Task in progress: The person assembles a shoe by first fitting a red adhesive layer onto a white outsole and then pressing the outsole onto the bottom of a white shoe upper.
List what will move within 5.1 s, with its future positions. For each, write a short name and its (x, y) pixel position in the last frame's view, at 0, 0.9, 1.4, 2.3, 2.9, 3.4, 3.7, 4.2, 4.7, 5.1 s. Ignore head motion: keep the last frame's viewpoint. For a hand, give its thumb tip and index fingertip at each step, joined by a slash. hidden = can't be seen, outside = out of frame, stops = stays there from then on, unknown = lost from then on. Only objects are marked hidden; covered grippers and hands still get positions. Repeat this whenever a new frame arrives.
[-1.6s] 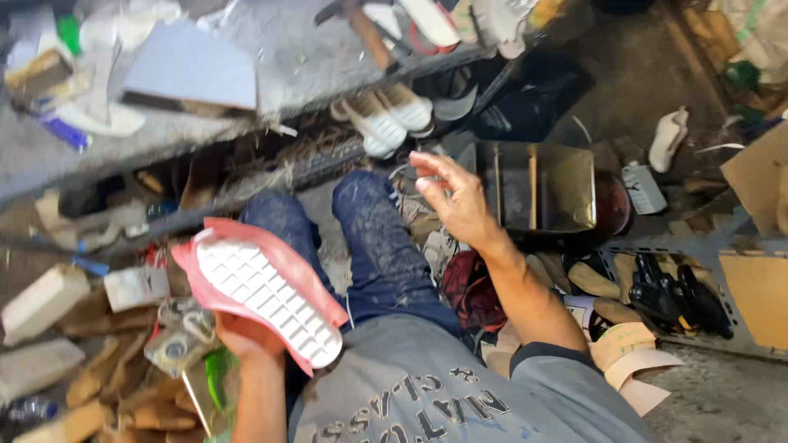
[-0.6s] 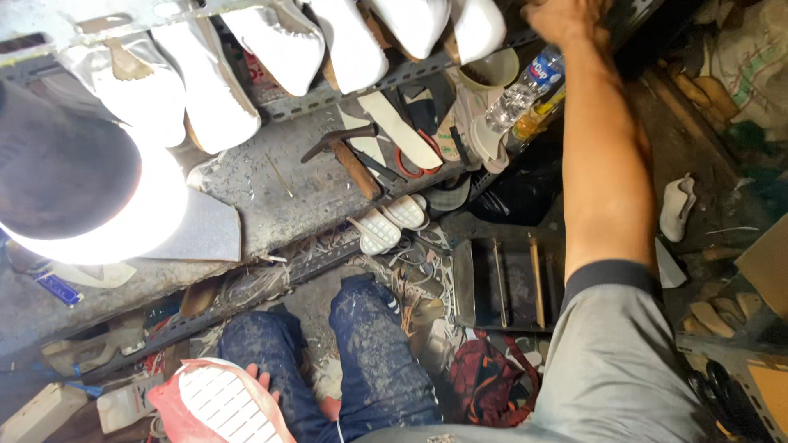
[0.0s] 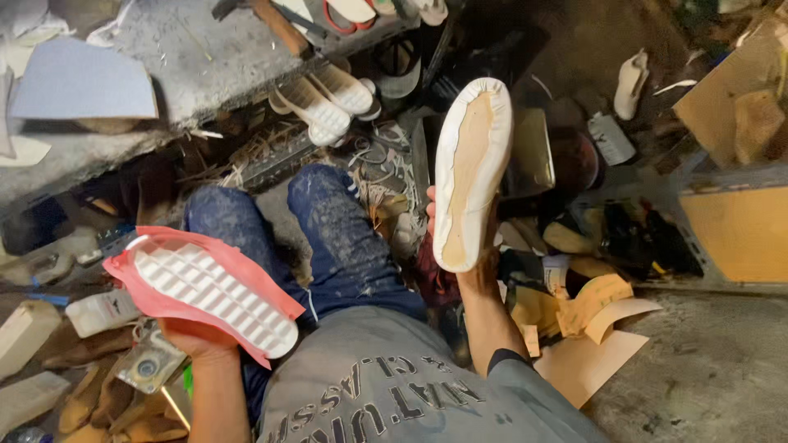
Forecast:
white outsole with red liner: (209, 293) (192, 304) (174, 274) (133, 283) (151, 265) (155, 255) (155, 263) (169, 269) (161, 260) (155, 259)
white shoe upper on a last: (472, 175) (372, 218) (301, 197) (275, 268) (273, 269) (270, 266) (276, 262) (297, 249) (294, 258) (278, 259)
left hand: (134, 284)/(144, 253) (110, 331)/(127, 281) (138, 298)/(88, 259) (66, 290)/(118, 267) (130, 287)/(111, 252) (99, 297)/(146, 226) (168, 312)/(141, 231) (189, 285)/(109, 265) (167, 276)/(113, 250) (162, 275)/(132, 241)
right hand: (487, 199)/(429, 195) (381, 225)/(333, 248) (331, 263)/(338, 215) (312, 309)/(310, 248) (306, 315)/(310, 249) (304, 309)/(305, 250) (305, 306)/(308, 247) (321, 296)/(329, 235) (324, 301)/(328, 242) (303, 304)/(310, 244)

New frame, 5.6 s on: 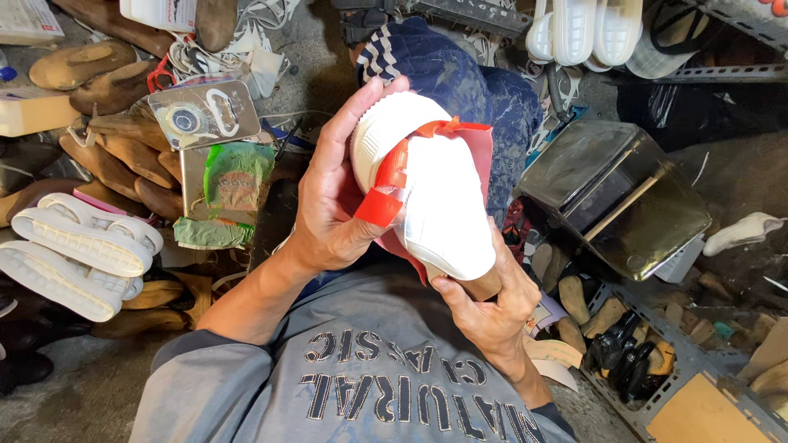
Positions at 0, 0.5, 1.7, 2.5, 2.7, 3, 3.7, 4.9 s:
white outsole with red liner: (389, 154) (397, 159) (381, 151) (455, 247) (507, 328) (480, 338) (476, 305) (463, 175)
white shoe upper on a last: (448, 209) (472, 224) (439, 205) (512, 238) (537, 252) (496, 260) (499, 236) (496, 187)
left hand: (394, 207)/(372, 92) (378, 195)/(357, 85) (381, 190)/(366, 99) (460, 324)/(397, 235) (477, 338)/(426, 248) (437, 330)/(404, 263) (468, 304)/(486, 264) (445, 221)/(423, 133)
right hand: (438, 281)/(493, 231) (462, 296)/(517, 245) (435, 274)/(490, 225) (548, 256)/(543, 238) (540, 163)/(493, 200) (499, 162)/(475, 196) (578, 205)/(567, 178) (496, 235)/(503, 230)

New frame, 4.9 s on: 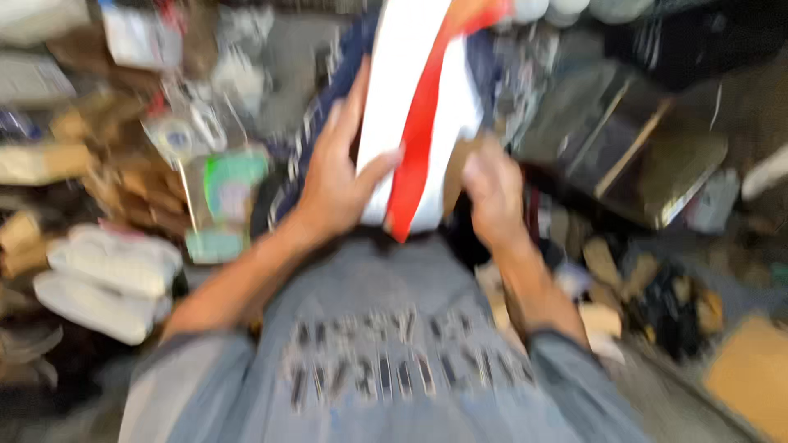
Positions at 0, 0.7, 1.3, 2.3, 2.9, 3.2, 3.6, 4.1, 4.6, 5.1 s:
white outsole with red liner: (404, 111) (369, 92) (323, 93) (297, 91) (289, 84) (283, 77) (298, 77) (299, 73) (297, 73) (290, 71)
white shoe upper on a last: (453, 129) (498, 116) (444, 137) (388, 151) (379, 147) (377, 144) (412, 149) (407, 148) (382, 144) (371, 143)
left hand: (395, 159)/(359, 79) (344, 126)/(323, 67) (283, 142)/(328, 113) (290, 113)/(274, 37) (302, 129)/(283, 18) (296, 123)/(283, 17) (310, 96)/(241, 17) (300, 90)/(240, 14) (280, 83)/(249, 20) (277, 75)/(248, 24)
right hand: (463, 176)/(471, 172) (527, 192)/(507, 168) (442, 178)/(476, 108) (404, 223)/(445, 162) (391, 218)/(430, 156) (388, 213)/(425, 153) (416, 219)/(464, 159) (409, 218)/(456, 159) (398, 213)/(436, 151) (391, 210)/(425, 148)

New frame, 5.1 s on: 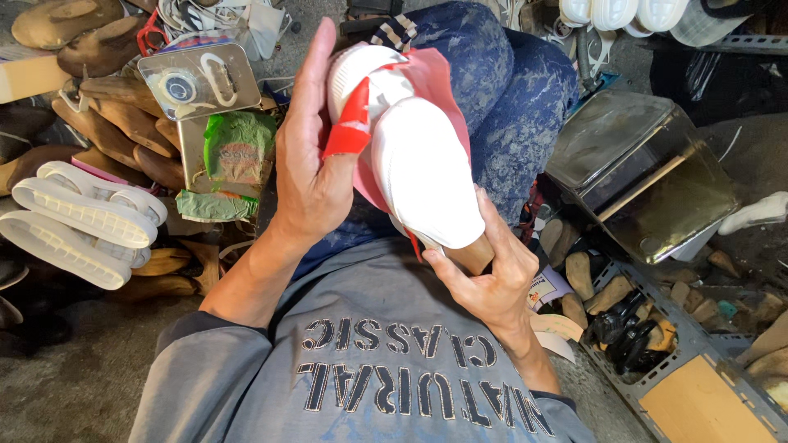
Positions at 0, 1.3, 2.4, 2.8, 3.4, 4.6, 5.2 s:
white outsole with red liner: (369, 108) (376, 100) (376, 108) (381, 108) (383, 111) (382, 112) (474, 205)
white shoe upper on a last: (427, 178) (441, 175) (428, 171) (435, 174) (439, 177) (435, 173) (492, 206)
left hand: (356, 118)/(326, 34) (354, 120)/(328, 31) (368, 141)/(364, 64) (377, 144)/(364, 69) (380, 149)/(366, 74) (390, 157)/(365, 89) (478, 281)/(434, 220)
right hand: (431, 251)/(486, 200) (438, 250)/(498, 203) (423, 246)/(480, 195) (427, 252)/(487, 202) (430, 252)/(489, 204) (430, 242)/(483, 192) (468, 225)/(495, 191)

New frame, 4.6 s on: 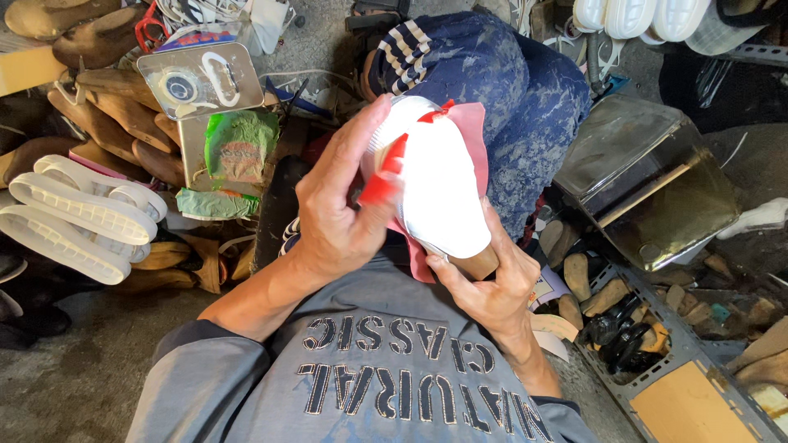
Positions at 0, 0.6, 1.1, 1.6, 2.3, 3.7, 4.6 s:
white outsole with red liner: (394, 141) (488, 248) (498, 378) (477, 358) (517, 369) (501, 361) (482, 356)
white shoe upper on a last: (443, 191) (499, 226) (528, 308) (502, 287) (538, 309) (528, 293) (511, 289)
left hand: (402, 189)/(378, 116) (487, 318)/(447, 265) (466, 365)/(480, 300) (466, 365)/(484, 310) (505, 378)/(534, 339) (488, 357)/(497, 339) (463, 365)/(468, 354)
right hand: (436, 259)/(491, 212) (474, 245)/(504, 211) (589, 225)/(512, 226) (554, 196)/(497, 199) (520, 388)/(565, 396) (495, 369)/(540, 387) (466, 379)/(523, 368)

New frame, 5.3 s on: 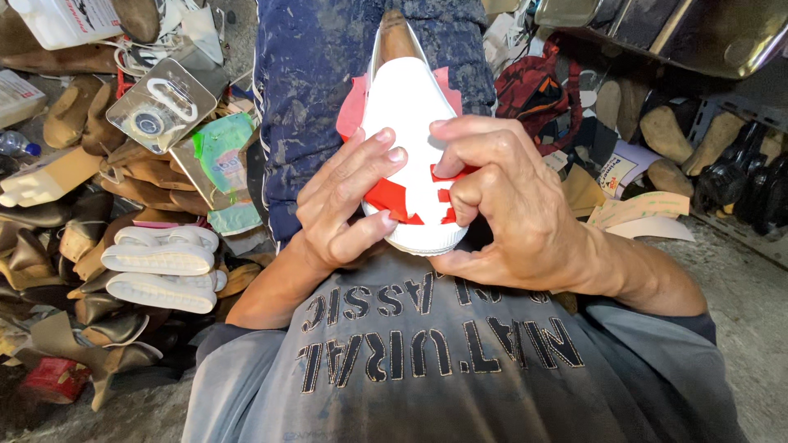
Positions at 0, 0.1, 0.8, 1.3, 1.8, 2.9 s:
white outsole with red liner: (416, 221) (415, 222) (408, 227) (396, 232) (411, 159) (417, 77)
white shoe upper on a last: (406, 121) (405, 121) (399, 129) (381, 136) (405, 62) outside
left hand: (385, 220)/(391, 208) (384, 220)/(389, 205) (395, 215)/(329, 201) (404, 256)/(326, 141) (316, 252)/(238, 182) (406, 155)/(371, 106)
right hand: (421, 242)/(468, 221) (418, 240)/(469, 224) (409, 251)/(433, 170) (402, 260)/(422, 176) (617, 35)/outside (416, 111)/outside

